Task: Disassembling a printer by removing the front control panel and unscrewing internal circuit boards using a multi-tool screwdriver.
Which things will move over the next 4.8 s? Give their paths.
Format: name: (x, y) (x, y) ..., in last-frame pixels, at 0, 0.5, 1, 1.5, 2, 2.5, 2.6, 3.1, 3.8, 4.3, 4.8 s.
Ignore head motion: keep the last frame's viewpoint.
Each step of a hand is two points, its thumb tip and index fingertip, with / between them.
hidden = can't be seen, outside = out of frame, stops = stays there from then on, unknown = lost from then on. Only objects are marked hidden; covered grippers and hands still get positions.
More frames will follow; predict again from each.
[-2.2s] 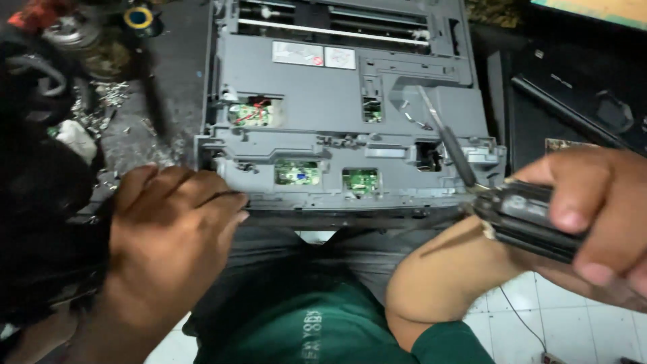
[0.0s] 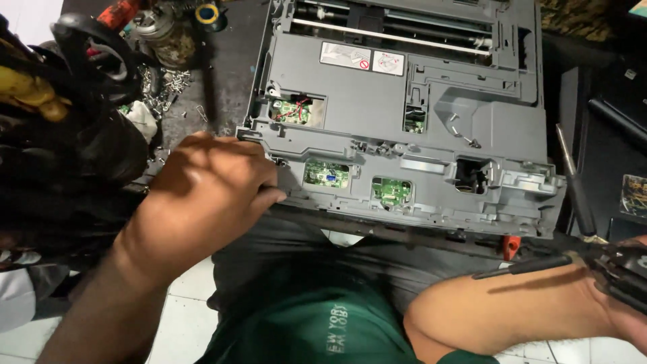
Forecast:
black and red multi-tool screwdriver: hidden hidden (646, 298) outside outside (565, 242) (494, 221) (342, 184) (253, 159) (241, 159) (241, 162)
left hand: (196, 135)/(304, 172) (193, 174)/(209, 170) (326, 168)/(308, 177) (439, 108)/(439, 113) (446, 106)/(439, 119) (348, 236)/(362, 209) (346, 251)/(355, 211) (271, 203)/(276, 176) (246, 204)/(245, 193) (242, 199)/(237, 197) (240, 194)/(239, 197)

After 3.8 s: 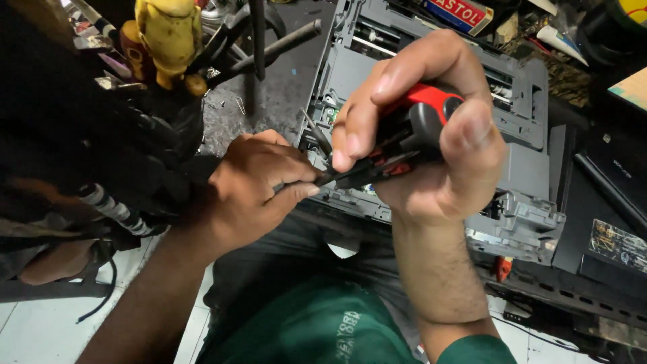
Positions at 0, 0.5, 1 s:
right hand: (461, 111)/(387, 94) (439, 125)/(366, 99) (430, 138)/(359, 109)

